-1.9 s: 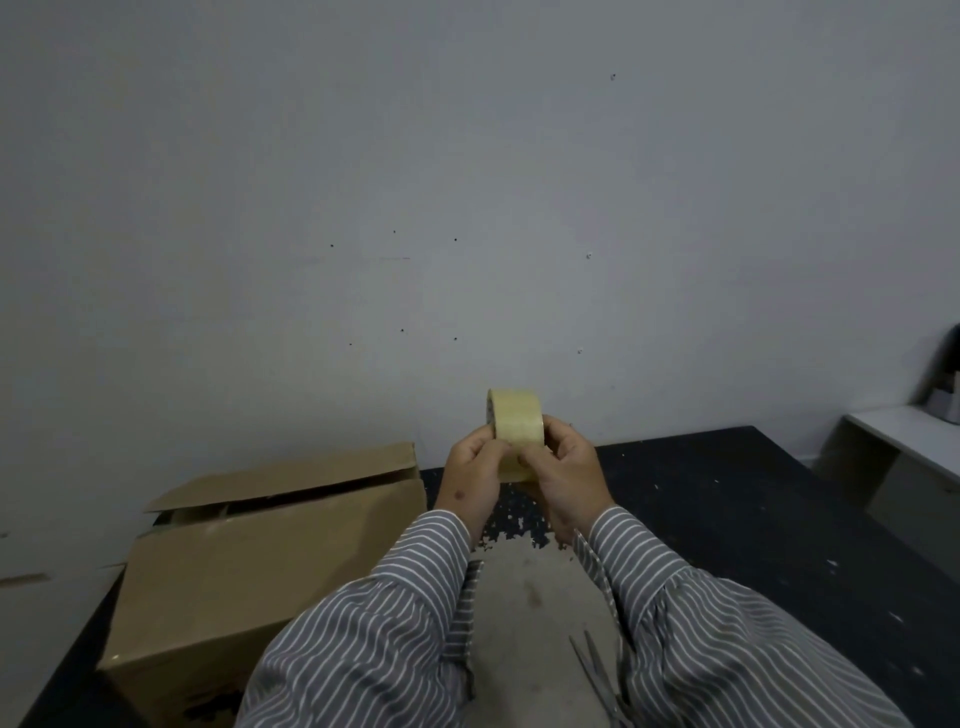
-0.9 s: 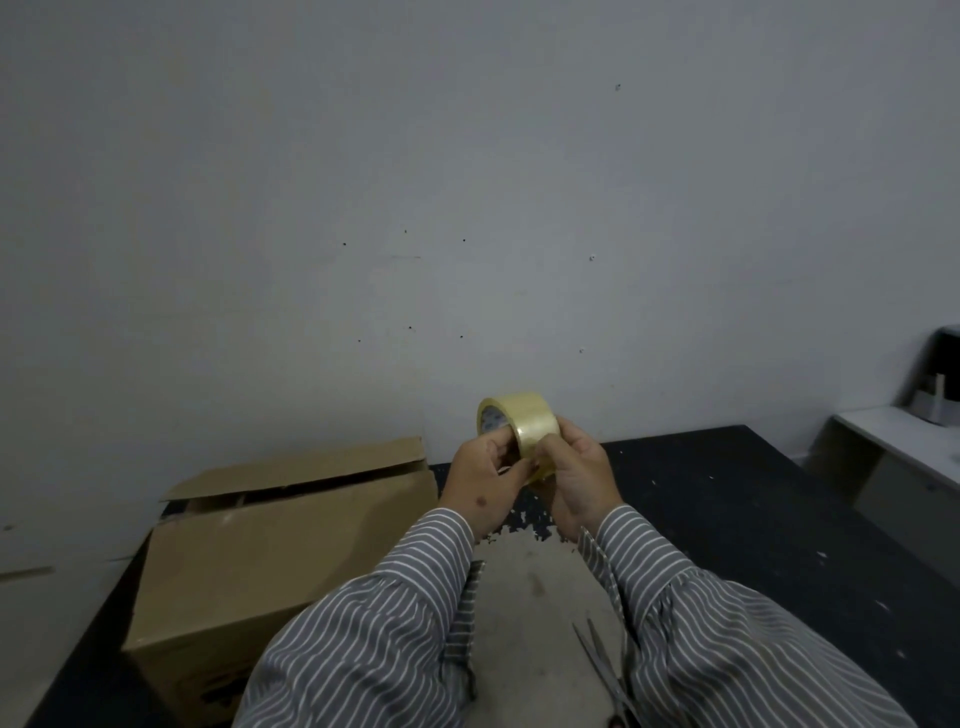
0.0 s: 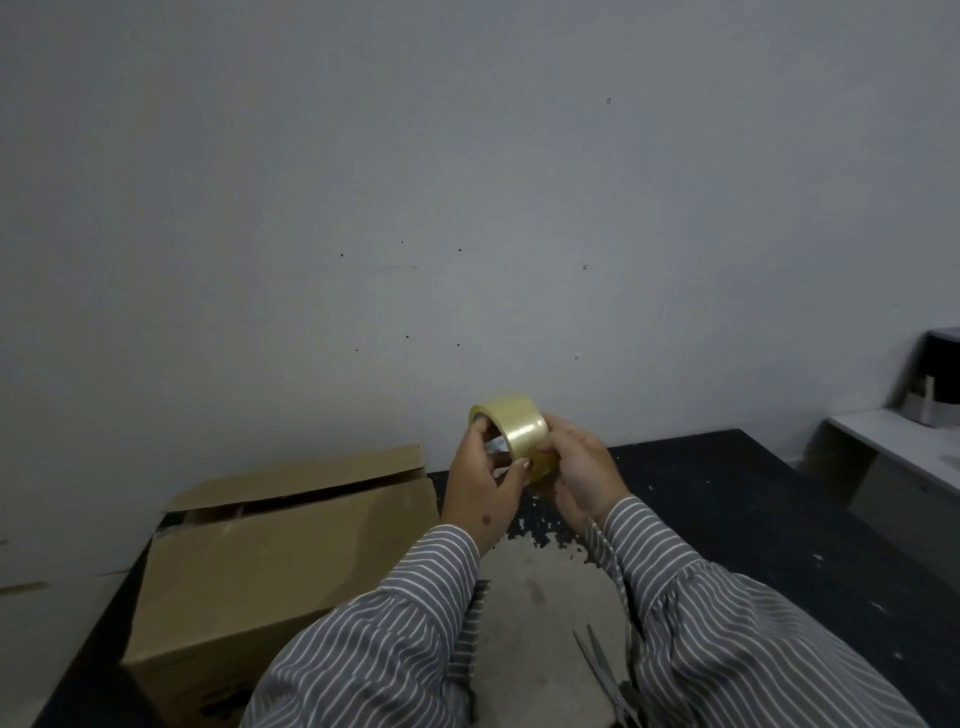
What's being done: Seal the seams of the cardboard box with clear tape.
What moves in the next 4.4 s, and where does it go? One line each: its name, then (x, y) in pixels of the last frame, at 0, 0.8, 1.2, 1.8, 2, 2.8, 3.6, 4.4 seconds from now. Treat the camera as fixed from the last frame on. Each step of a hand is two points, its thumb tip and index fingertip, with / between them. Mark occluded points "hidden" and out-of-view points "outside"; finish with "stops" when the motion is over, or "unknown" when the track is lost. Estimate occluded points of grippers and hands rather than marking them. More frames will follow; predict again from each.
roll of clear packing tape: (513, 435) (526, 456) (527, 458) (521, 442) (523, 428) (532, 447) (538, 456) (535, 456)
left hand: (524, 457)/(497, 409) (520, 426)/(516, 428) (526, 423)/(519, 434) (513, 419)/(514, 426) (523, 405)/(525, 410) (542, 397)/(545, 397) (543, 409)/(544, 411) (537, 423)/(534, 410)
right hand: (538, 441)/(511, 417) (525, 462)/(515, 423) (520, 461)/(509, 424) (514, 442)/(509, 407) (517, 426)/(510, 391) (530, 434)/(523, 407) (534, 441)/(522, 415) (528, 443)/(518, 412)

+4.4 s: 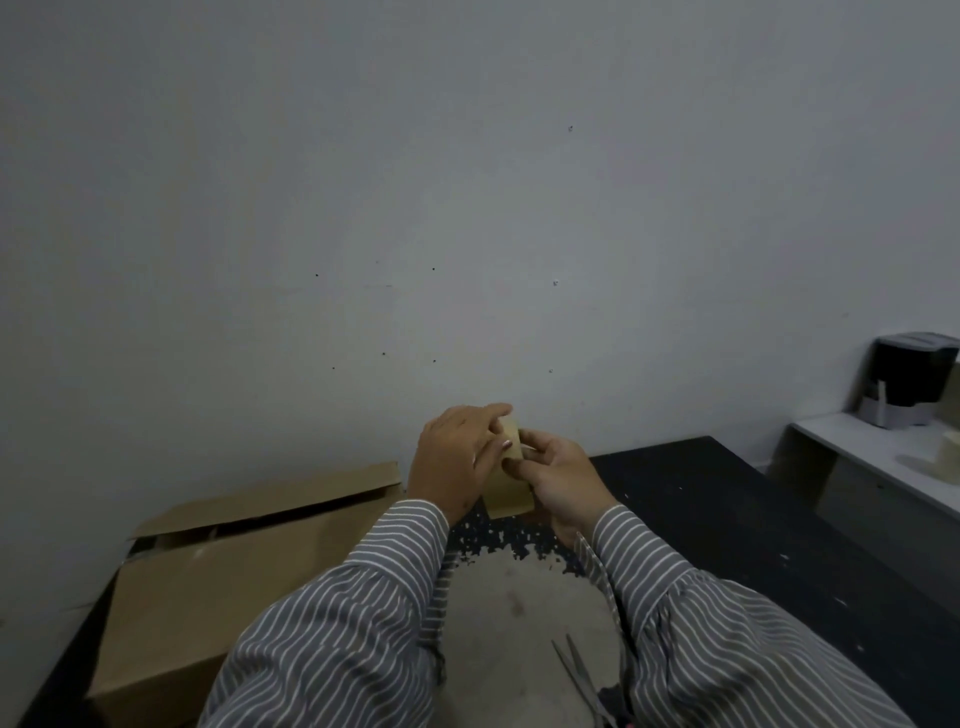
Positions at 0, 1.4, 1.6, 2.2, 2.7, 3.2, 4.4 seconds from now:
roll of clear packing tape: (506, 468) (504, 459) (503, 461) (501, 466) (508, 466) (489, 473) (385, 512)
left hand: (507, 436)/(505, 423) (494, 424)/(496, 421) (487, 415)/(487, 418) (472, 414)/(471, 418) (470, 409)/(470, 418) (446, 419)/(446, 425) (361, 447)/(353, 467)
right hand: (499, 455)/(489, 426) (504, 437)/(498, 430) (494, 446)/(494, 433) (484, 454)/(494, 470) (492, 478)/(505, 487) (467, 475)/(492, 494) (366, 507)/(383, 519)

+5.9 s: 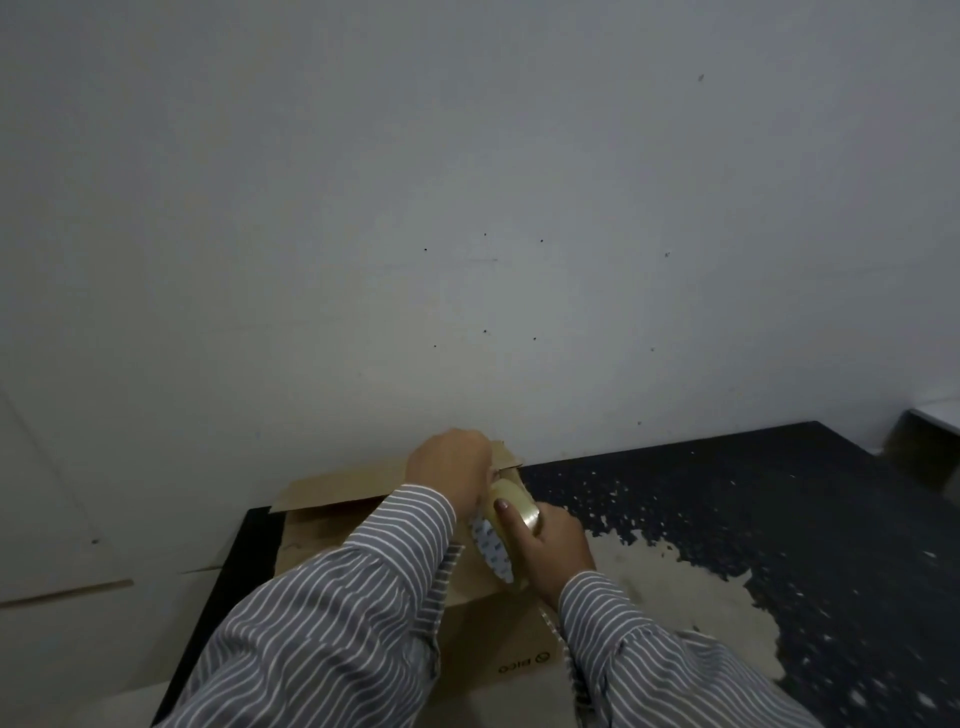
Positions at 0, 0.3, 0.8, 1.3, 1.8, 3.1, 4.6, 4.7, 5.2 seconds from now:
roll of clear packing tape: (509, 530) (495, 522) (472, 511) (444, 467) (375, 474) (354, 494) (344, 498) stops
left hand: (485, 460)/(477, 466) (510, 402)/(490, 414) (424, 398)/(423, 418) (339, 407)/(337, 422) (257, 475)/(256, 486) (243, 512)/(246, 520) (297, 552)/(287, 587) (295, 558)/(272, 579) (291, 494)/(286, 488)
right hand: (496, 497)/(504, 519) (491, 472)/(505, 516) (468, 520)/(489, 493) (454, 478)/(455, 431) (386, 467)/(367, 424) (376, 497)/(367, 455) (365, 496)/(343, 448) (366, 497)/(344, 447) (366, 496)/(355, 449)

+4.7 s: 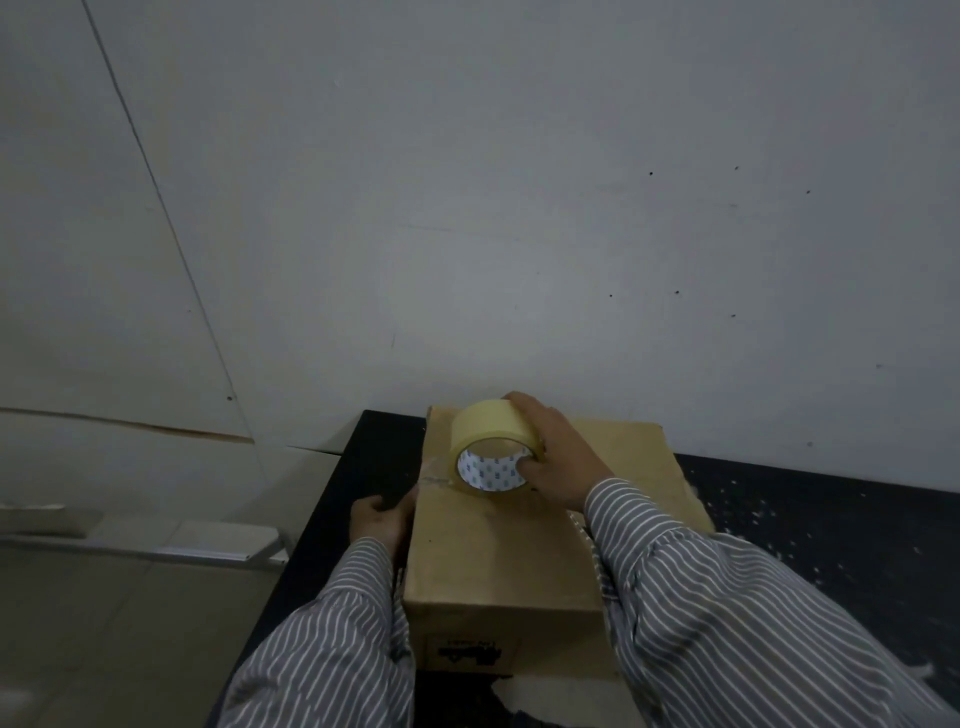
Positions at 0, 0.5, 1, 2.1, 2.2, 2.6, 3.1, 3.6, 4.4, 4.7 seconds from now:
roll of clear packing tape: (495, 447) (494, 449) (583, 464) (629, 458) (629, 461) (684, 474) (682, 473) (765, 521) (754, 505) (747, 512)
left hand: (425, 488)/(394, 497) (445, 429)/(430, 415) (451, 459)/(432, 427) (483, 478)/(459, 437) (499, 483)/(476, 440) (498, 484)/(481, 438) (557, 502)/(523, 447) (564, 506)/(523, 448) (685, 524)/(636, 460) (692, 531)/(635, 464)
right hand: (520, 454)/(504, 392) (520, 453)/(515, 396) (608, 454)/(562, 388) (640, 468)/(657, 422) (644, 470)/(656, 428) (723, 473)/(684, 413) (709, 484)/(705, 457) (796, 508)/(755, 457) (769, 504)/(743, 451) (763, 512)/(736, 458)

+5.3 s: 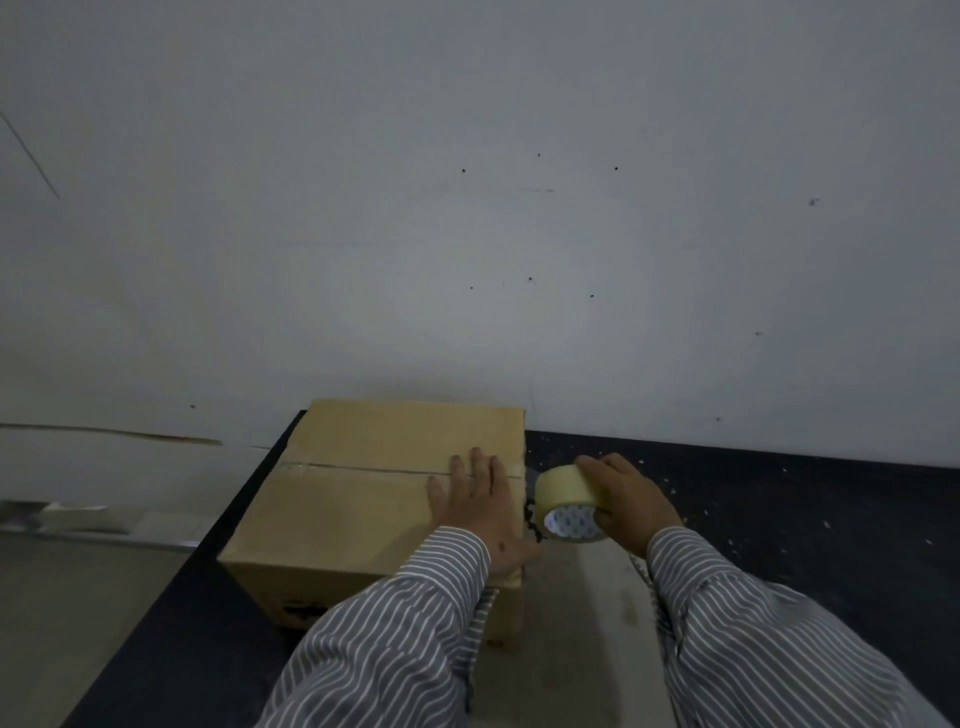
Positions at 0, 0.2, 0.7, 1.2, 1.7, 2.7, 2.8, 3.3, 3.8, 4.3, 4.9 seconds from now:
roll of clear packing tape: (571, 504) (577, 533) (567, 607) (538, 672) (538, 697) (545, 687) (549, 693) (549, 691) (540, 689) (550, 709) (544, 702)
brown cardboard box: (391, 515) (420, 498) (455, 502) (462, 527) (460, 529) (462, 538) stops
scissors with black and red handles: hidden hidden hidden outside outside outside outside outside outside outside (621, 664)
left hand: (540, 541)/(493, 452) (527, 549)/(512, 457) (486, 577)/(523, 491) (458, 606)/(508, 524) (513, 580)/(509, 523) (534, 657)/(526, 624) (535, 656)/(536, 628) (536, 653)/(535, 633) (525, 647)/(528, 628) (520, 648)/(528, 638) (527, 659)/(533, 658)
right hand: (593, 508)/(576, 451) (595, 546)/(586, 478) (555, 660)/(565, 577) (546, 668)/(528, 671) (536, 656)/(525, 676) (548, 669)/(542, 689) (554, 682)/(562, 699) outside outside outside (628, 692)/(672, 683)

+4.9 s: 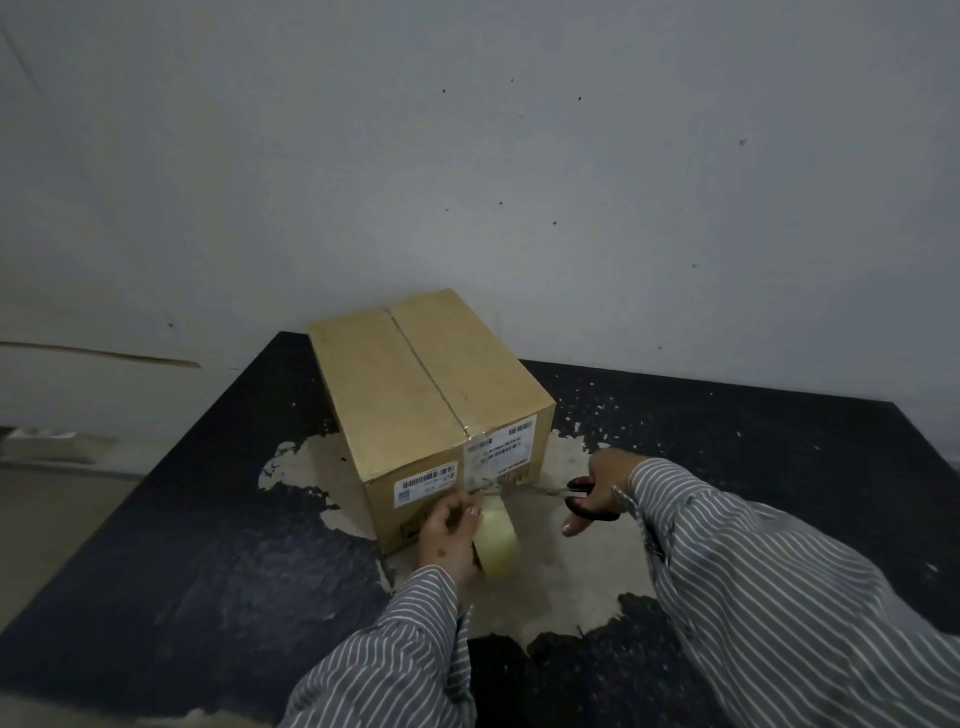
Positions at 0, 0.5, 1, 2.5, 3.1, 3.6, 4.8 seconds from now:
roll of clear packing tape: (490, 536) (495, 543) (512, 552) (527, 551) (540, 539) (549, 568) (577, 539)
scissors with black and red handles: (552, 492) (518, 485) (547, 505) (581, 570) (581, 570) hidden hidden
left hand: (479, 506)/(484, 503) (475, 506)/(482, 501) (499, 516)/(502, 517) (511, 505)/(511, 510) (527, 502)/(526, 501) (475, 510)/(459, 498) (450, 482)/(450, 484)
right hand: (557, 519)/(591, 510) (536, 500)/(530, 474) (561, 529)/(593, 515) (534, 502)/(529, 490) (542, 487)/(543, 488) (512, 500)/(514, 484) (467, 477)/(468, 474)

